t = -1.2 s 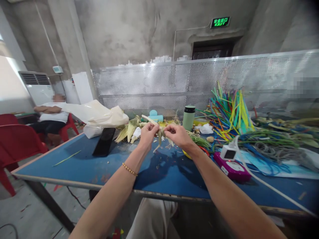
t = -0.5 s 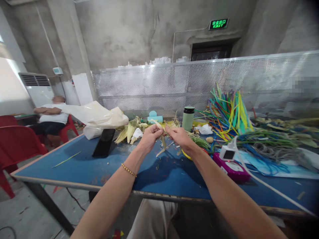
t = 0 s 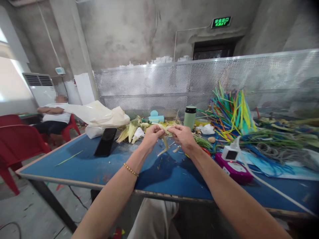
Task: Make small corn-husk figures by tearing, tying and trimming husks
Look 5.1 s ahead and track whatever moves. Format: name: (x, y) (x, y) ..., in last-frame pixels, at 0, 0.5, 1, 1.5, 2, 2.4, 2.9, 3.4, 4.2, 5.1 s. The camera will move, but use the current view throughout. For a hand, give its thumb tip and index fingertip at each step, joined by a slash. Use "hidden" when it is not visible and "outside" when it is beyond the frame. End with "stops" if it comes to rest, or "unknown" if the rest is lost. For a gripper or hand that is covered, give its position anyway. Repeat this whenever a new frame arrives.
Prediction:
left hand: (166, 131)/(162, 132) (171, 135)/(167, 136) (171, 133)/(166, 134) (170, 133)/(167, 137) (169, 134)/(165, 137) (170, 137)/(168, 138) (168, 137)/(164, 139) (168, 134)/(164, 135) (170, 133)/(168, 136) (172, 136)/(169, 137)

